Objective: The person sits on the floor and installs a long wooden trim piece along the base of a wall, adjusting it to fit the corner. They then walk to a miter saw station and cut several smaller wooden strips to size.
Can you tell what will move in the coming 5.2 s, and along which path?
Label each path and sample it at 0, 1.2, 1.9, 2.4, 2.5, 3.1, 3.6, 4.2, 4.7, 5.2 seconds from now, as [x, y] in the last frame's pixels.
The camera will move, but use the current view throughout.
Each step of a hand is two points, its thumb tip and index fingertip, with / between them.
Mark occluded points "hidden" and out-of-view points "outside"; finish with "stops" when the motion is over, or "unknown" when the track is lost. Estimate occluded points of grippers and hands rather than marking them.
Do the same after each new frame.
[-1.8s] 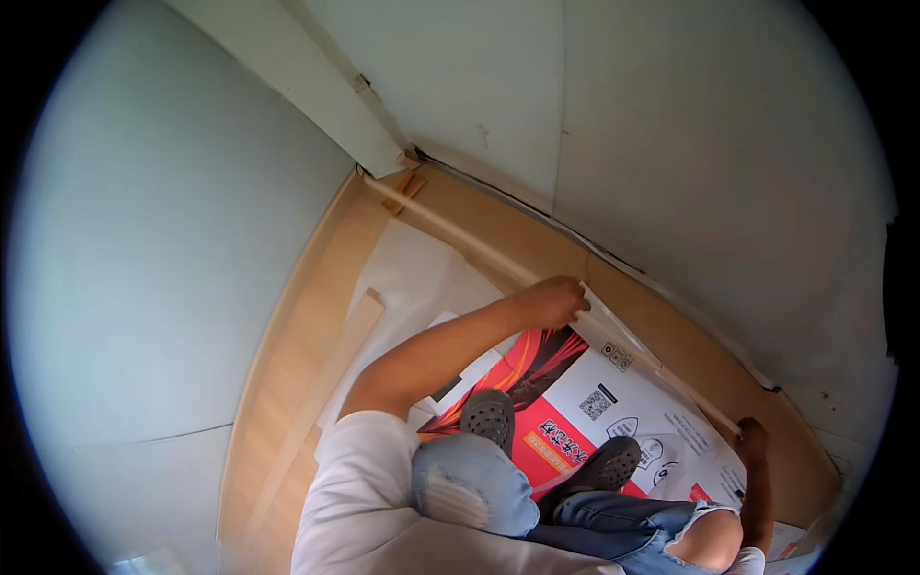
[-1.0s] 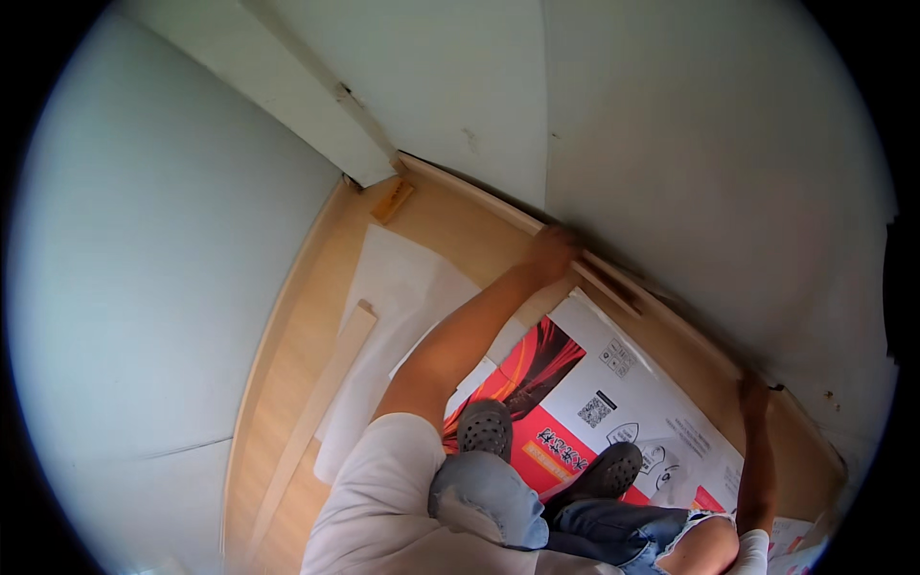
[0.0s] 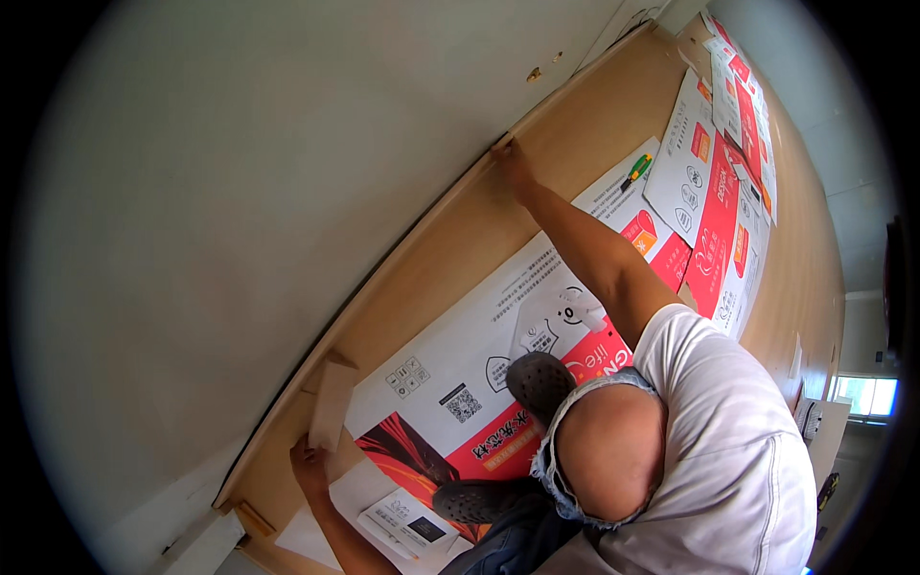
long wooden trim piece: [336, 328] [342, 323] [324, 339] [306, 359] stops
short wooden trim offcut: [331, 405] [332, 406] [338, 392] [405, 414] [412, 427] [407, 437] stops
torn white cardboard strip: hidden hidden hidden hidden hidden [387, 527] [373, 517] [382, 506] [409, 535] [351, 563]
flattened white printed carton: [410, 525] [410, 525] [410, 525] [410, 525] [410, 525] [405, 518] [412, 520] [410, 518] [420, 515] [395, 551]
left hand: [322, 446]/[310, 435] [276, 406]/[285, 409] [356, 415]/[323, 397] [416, 434]/[391, 412] [426, 446]/[401, 425] [442, 518]/[424, 516] [389, 501]/[382, 498] [390, 504]/[374, 502] [383, 539]/[388, 536] [325, 574]/[328, 567]
right hand: [490, 145]/[508, 138] [496, 145]/[501, 141] [506, 139]/[512, 139] [391, 359]/[375, 360] [367, 393]/[349, 395] [395, 346]/[391, 337] [530, 303]/[532, 295] [494, 337]/[491, 329] [458, 437]/[455, 428] [442, 452]/[437, 444]

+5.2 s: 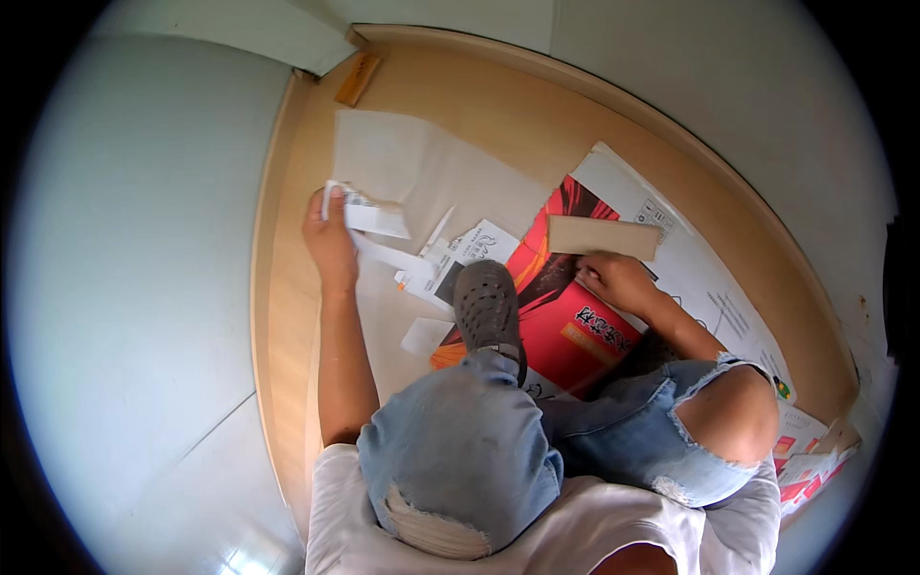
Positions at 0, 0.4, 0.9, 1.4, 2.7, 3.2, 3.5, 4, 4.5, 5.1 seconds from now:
torn white cardboard strip: [368, 216] [529, 231] [558, 243] [568, 239] [563, 246] [555, 232] [557, 239] [534, 228] [525, 230] [547, 248]
left hand: [337, 189]/[346, 188] [525, 205]/[517, 200] [537, 223]/[530, 211] [555, 242]/[554, 218] [551, 240]/[547, 232] [543, 229]/[538, 215] [550, 245]/[547, 223] [529, 228]/[531, 212] [528, 231]/[524, 230] [550, 245]/[554, 240]
right hand: [584, 278]/[584, 269] [536, 268]/[540, 216] [564, 237]/[566, 236] [574, 238]/[565, 233] [569, 241]/[569, 225] [563, 237]/[563, 222] [555, 244]/[555, 229] [542, 241]/[548, 227] [532, 248]/[536, 235] [554, 263]/[555, 250]

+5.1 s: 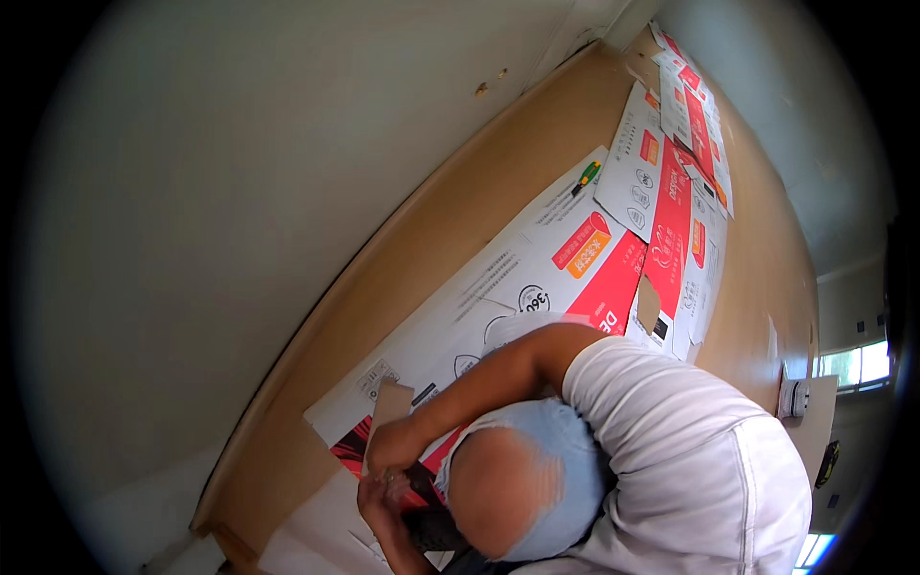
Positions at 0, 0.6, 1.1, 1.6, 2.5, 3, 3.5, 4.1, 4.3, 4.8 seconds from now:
long wooden trim piece: [292, 349] [301, 342] [327, 377] [326, 378] [316, 323] [306, 329] [308, 330] [314, 356] [298, 358] [300, 362]
torn white cardboard strip: [382, 479] [369, 367] [287, 366] [280, 374] hidden hidden hidden hidden hidden hidden
left hand: [379, 480]/[378, 470] [264, 412]/[248, 402] [289, 434]/[283, 422] [288, 429]/[280, 419] [264, 408]/[253, 400] [244, 429]/[235, 429] [242, 432]/[228, 435] [242, 442]/[225, 449] [235, 447]/[220, 454] [233, 432]/[226, 453]
right hand: [396, 477]/[387, 470] [385, 353]/[379, 352] [299, 360]/[295, 358] [282, 377]/[289, 370] [352, 299]/[351, 288] [347, 289]/[346, 281] [352, 289]/[352, 282] [443, 198]/[460, 193] [415, 199]/[437, 189] [423, 194]/[430, 189]

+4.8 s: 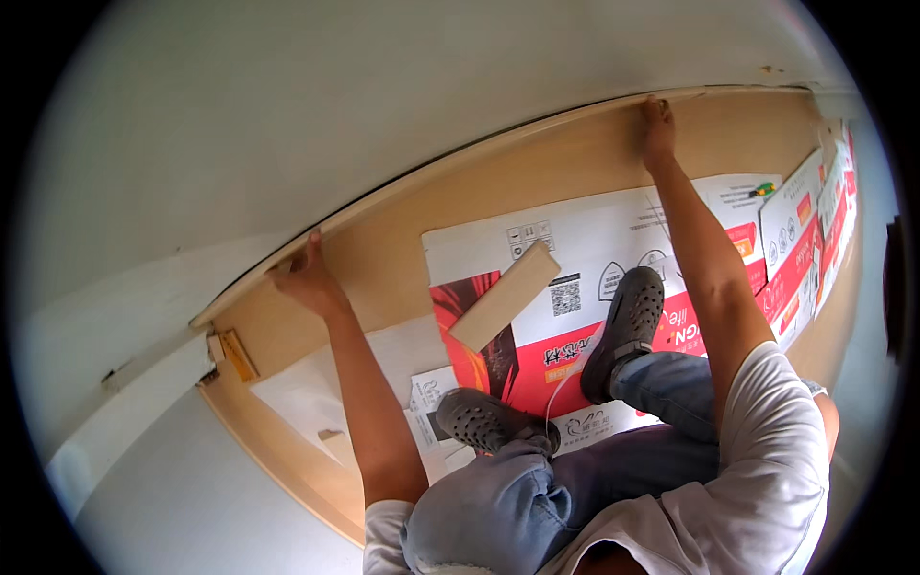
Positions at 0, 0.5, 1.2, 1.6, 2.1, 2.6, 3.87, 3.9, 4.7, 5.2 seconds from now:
long wooden trim piece: [411, 181] [406, 180] [417, 167] [408, 170] [412, 163] [407, 176] [410, 178] [405, 177] [402, 166] [406, 154]
left hand: [317, 228]/[290, 250] [316, 228]/[285, 247] [327, 221]/[286, 259] [288, 239]/[255, 277] [301, 235]/[255, 274] [291, 242]/[241, 290] [278, 249]/[247, 281] [275, 252]/[246, 285] [295, 238]/[243, 291] [300, 221]/[247, 276]
right hand: [652, 97]/[650, 97] [649, 92]/[646, 96] [649, 87]/[649, 88] [644, 86]/[645, 88] [656, 80]/[651, 81] [643, 90]/[644, 89] [627, 106]/[623, 102] [618, 92]/[617, 96] [643, 84]/[637, 83] [643, 76]/[638, 82]

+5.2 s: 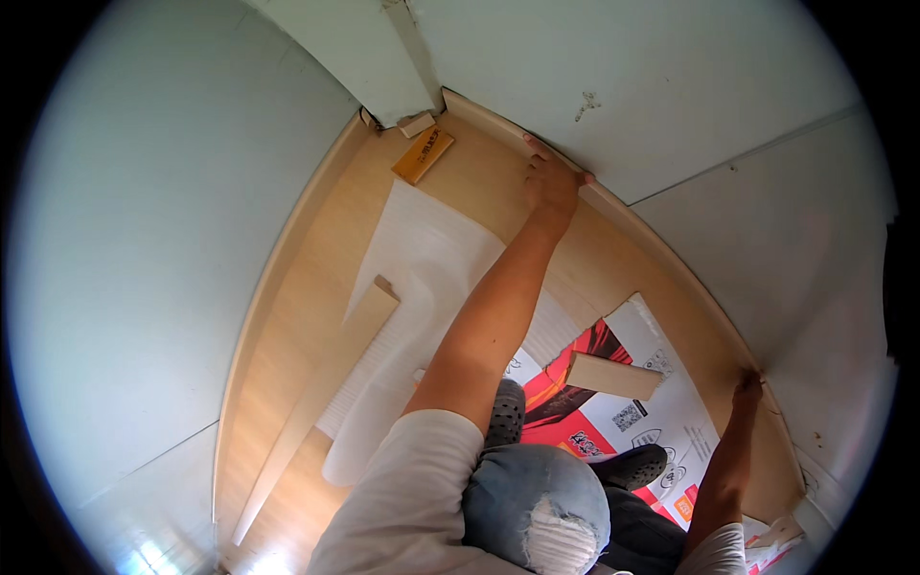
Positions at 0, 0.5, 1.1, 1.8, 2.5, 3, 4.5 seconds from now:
tiny wooden corner trim piece: [417, 125] [417, 125] [417, 125] [430, 110] [432, 102] stops
left hand: [593, 181]/[519, 140] [591, 179]/[518, 141] [453, 141]/[430, 129] [435, 119]/[422, 114] [438, 111]/[431, 119] stops
right hand: [758, 370]/[752, 369] [734, 334]/[725, 330] [732, 325]/[717, 326] [737, 338]/[720, 339] stops

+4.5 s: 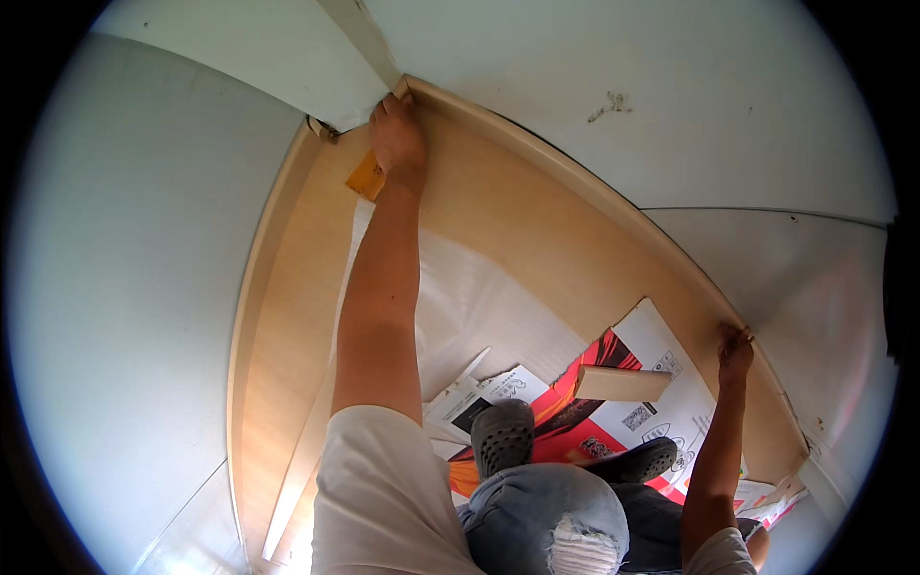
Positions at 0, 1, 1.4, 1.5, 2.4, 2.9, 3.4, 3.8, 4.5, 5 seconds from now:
long wooden trim piece: [658, 240] [660, 240] [659, 243] [659, 241] [660, 237] [683, 266] stops
flattened white printed carton: [482, 398] [482, 398] [482, 398] [482, 398] [482, 398] [493, 394] [494, 396] [487, 402] [467, 407] [479, 442]
torn white printed carton flap: hidden hidden hidden hidden [514, 384] [514, 384] [504, 383] [502, 391] [513, 387] [462, 352]
left hand: [408, 98]/[400, 109] [409, 95]/[396, 106] [406, 95]/[395, 107] [404, 95]/[394, 109] [469, 321]/[471, 317] [470, 395]/[454, 389] [462, 387]/[462, 382] [472, 393]/[460, 383] [514, 380]/[506, 380] [431, 337]/[435, 321]
right hand: [745, 327]/[731, 326] [744, 326]/[729, 325] [746, 329]/[730, 328] [746, 330]/[729, 331] [738, 319]/[722, 318] [633, 322]/[625, 315] [527, 379]/[528, 367] [525, 386]/[522, 372] [527, 402]/[534, 393] [527, 373]/[510, 362]

